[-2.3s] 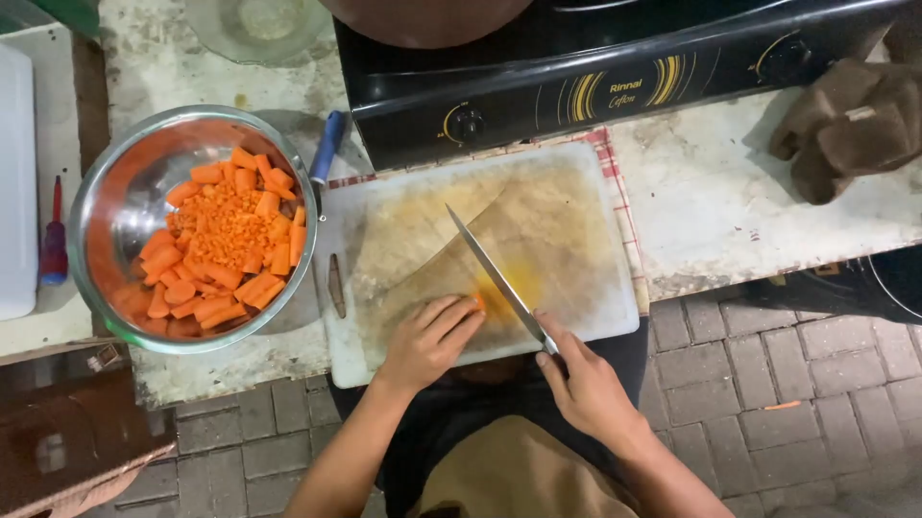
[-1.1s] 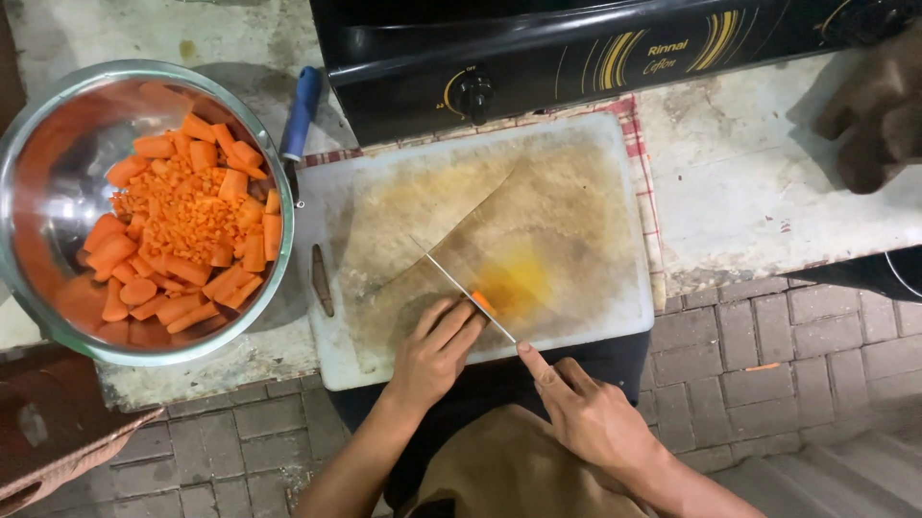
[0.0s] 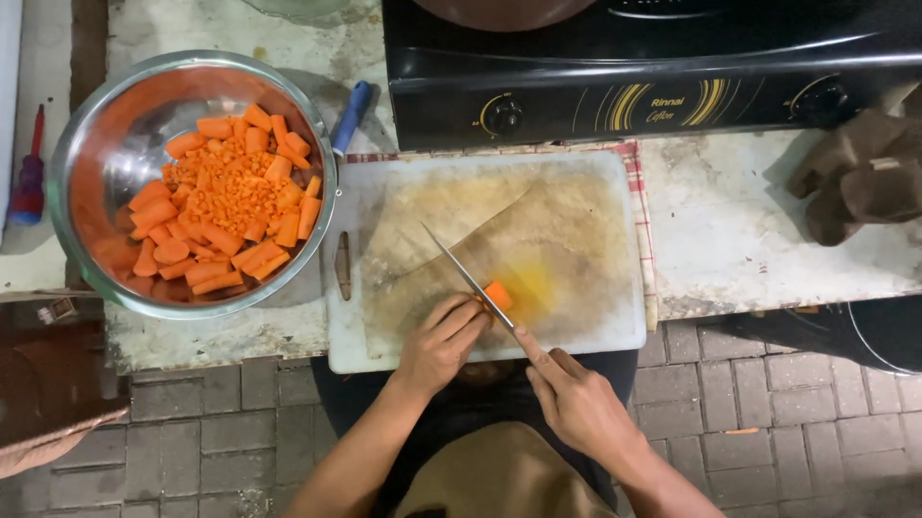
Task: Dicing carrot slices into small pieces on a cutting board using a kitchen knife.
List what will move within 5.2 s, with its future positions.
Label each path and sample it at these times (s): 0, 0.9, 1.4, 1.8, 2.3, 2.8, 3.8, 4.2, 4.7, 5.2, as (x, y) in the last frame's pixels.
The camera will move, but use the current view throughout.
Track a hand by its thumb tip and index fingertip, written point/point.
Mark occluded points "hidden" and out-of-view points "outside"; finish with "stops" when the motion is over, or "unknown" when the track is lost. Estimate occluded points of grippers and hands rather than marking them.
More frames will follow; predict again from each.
right hand: (535, 376)/(521, 328) (532, 397)/(527, 341) (527, 361)/(516, 315) (544, 376)/(531, 326) (540, 388)/(527, 341) (538, 386)/(523, 338) (540, 381)/(526, 331) (540, 382)/(527, 333) (537, 374)/(524, 323) (528, 365)/(512, 318)

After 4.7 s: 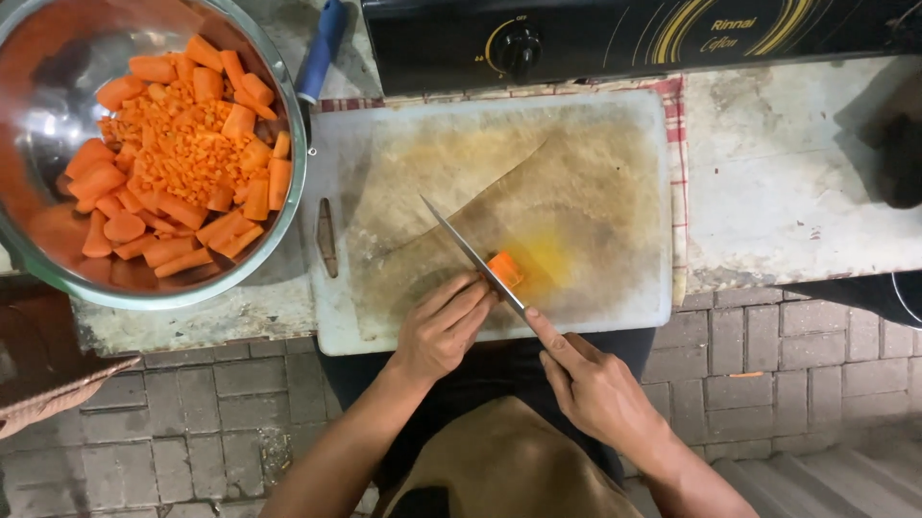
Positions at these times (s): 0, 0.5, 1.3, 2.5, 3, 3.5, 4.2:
kitchen knife: (494, 281) (486, 275) (488, 290) (560, 270) (577, 279) (545, 297) (534, 296)
carrot piece: (500, 272) (499, 273) (503, 295) (496, 282) (505, 281) (485, 288) (508, 284)
stack of carrot slices: hidden hidden hidden hidden hidden (534, 248) (575, 231)
left hand: (497, 295)/(494, 294) (491, 297)/(492, 293) (491, 322)/(496, 317) (511, 304)/(485, 262) (511, 296)/(502, 262) (494, 307)/(479, 247) (511, 308)/(506, 274)
right hand: (549, 362)/(536, 310) (539, 352)/(522, 303) (516, 350)/(500, 297) (572, 333)/(565, 296) (593, 331)/(591, 294) (578, 364)/(577, 323) (567, 371)/(562, 313)

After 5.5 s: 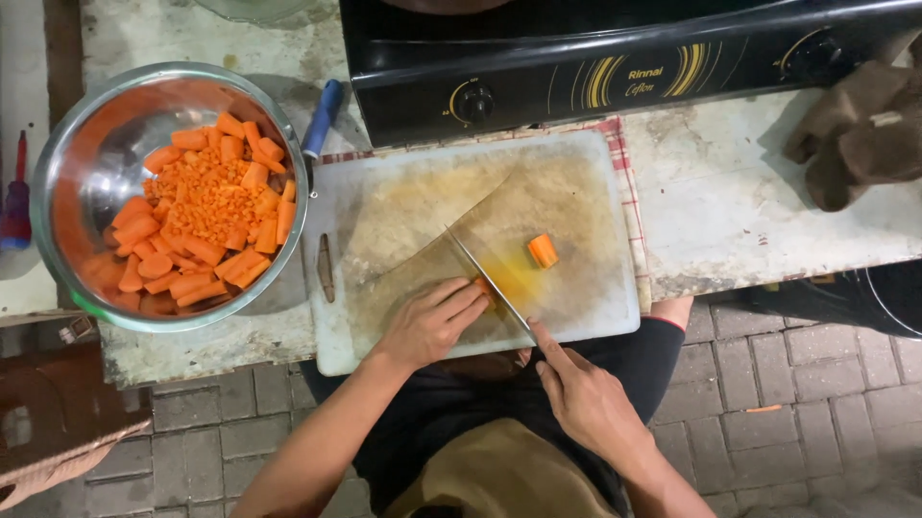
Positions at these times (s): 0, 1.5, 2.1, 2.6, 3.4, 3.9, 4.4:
kitchen knife: (501, 298) (485, 280) (488, 288) (482, 282) (486, 289) (479, 287) (502, 307)
right hand: (544, 370)/(534, 318) (525, 351)/(515, 302) (531, 363)/(517, 310) (524, 355)/(512, 306) (523, 359)/(515, 305) (518, 357)/(507, 306) (528, 360)/(520, 309)

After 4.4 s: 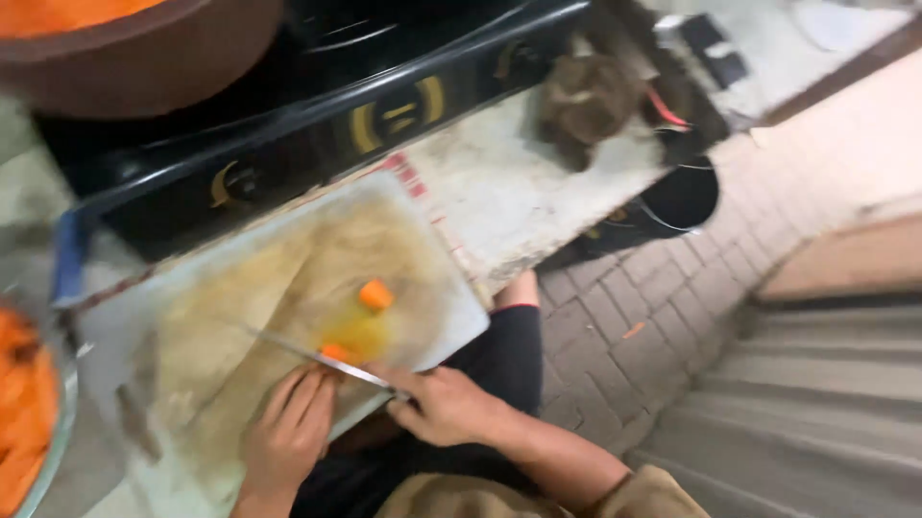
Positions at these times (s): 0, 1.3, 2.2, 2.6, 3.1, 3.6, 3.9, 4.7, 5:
kitchen knife: (350, 371) (373, 333) (352, 353) (357, 352) (348, 349) (343, 341) (392, 304) (411, 328) (382, 353)
carrot piece: (333, 355) (349, 351) (336, 363) (337, 365) (327, 365) (332, 366) (339, 336) (326, 336) (330, 370)
bunch of carrot sticks: hidden hidden hidden hidden hidden hidden hidden (345, 305) (358, 288)
left hand: (330, 394)/(333, 377) (348, 371)/(352, 351) (345, 372)/(330, 361) (350, 379)/(330, 359) (336, 380)/(321, 364) (350, 381)/(327, 357) (340, 346)/(341, 333) (334, 340)/(332, 323) (339, 370)/(335, 361)
right hand: (396, 408)/(368, 364) (407, 386)/(394, 366) (401, 417)/(378, 364) (400, 406)/(379, 355) (397, 401)/(376, 355) (388, 380)/(387, 361) (431, 352)/(424, 332) (454, 378)/(444, 362) (428, 391)/(420, 371)

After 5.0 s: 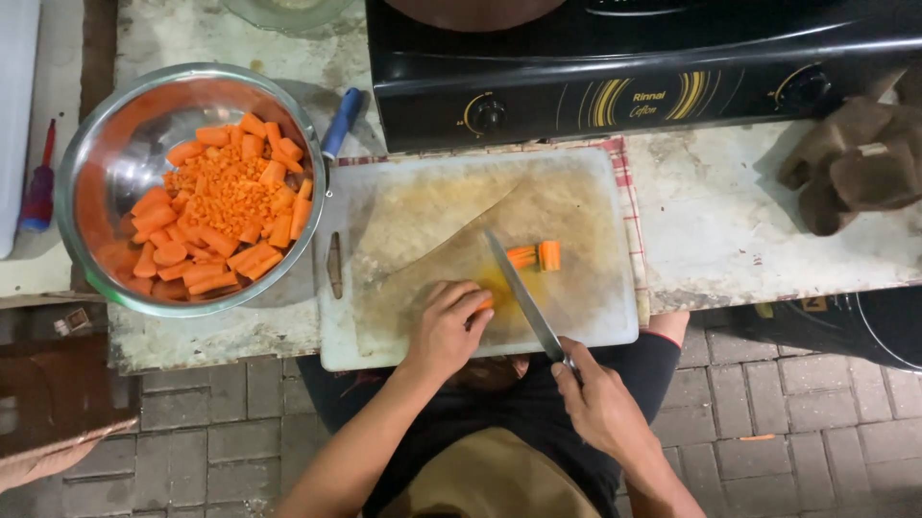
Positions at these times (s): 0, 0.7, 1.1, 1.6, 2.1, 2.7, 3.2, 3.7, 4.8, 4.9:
kitchen knife: (532, 312) (505, 293) (499, 289) (494, 282) (490, 275) (483, 282) (478, 283) (484, 278) (499, 282) (496, 281)
carrot piece: (483, 304) (485, 298) (487, 295) (489, 289) (490, 298) (487, 283) stops
left hand: (489, 307)/(490, 298) (490, 300)/(486, 300) (488, 297)/(486, 295) (488, 298)/(487, 292) (489, 301)/(492, 295) (484, 292)/(487, 291) (489, 293)/(488, 296) (495, 298)/(495, 296) (480, 290)/(482, 295) (485, 291)/(488, 293)
right hand: (559, 367)/(555, 345) (533, 362)/(528, 308) (529, 361)/(523, 306) (524, 351)/(516, 299) (524, 333)/(508, 285) (517, 365)/(510, 309) (521, 360)/(497, 309) (516, 345)/(503, 299) (527, 336)/(512, 293) (523, 336)/(511, 295)

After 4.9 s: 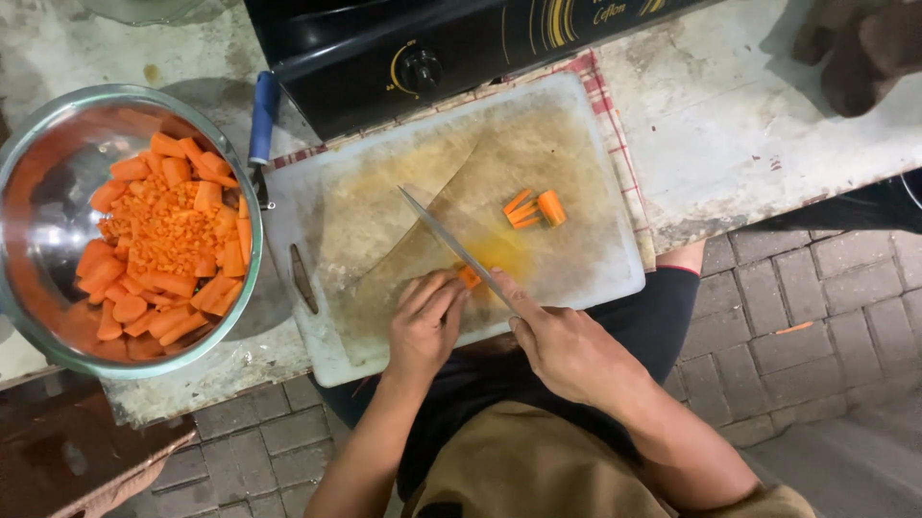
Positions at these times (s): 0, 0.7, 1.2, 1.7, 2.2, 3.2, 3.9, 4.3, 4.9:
kitchen knife: (477, 268) (468, 263) (457, 255) (453, 255) (447, 252) (448, 254) (448, 256) (446, 256) (456, 270)
right hand: (518, 325)/(497, 279) (513, 339)/(491, 275) (499, 319)/(478, 263) (500, 329)/(480, 272) (491, 317)/(468, 259) (492, 316)/(470, 258) (494, 329)/(477, 273) (480, 309)/(462, 255) (502, 329)/(478, 274)

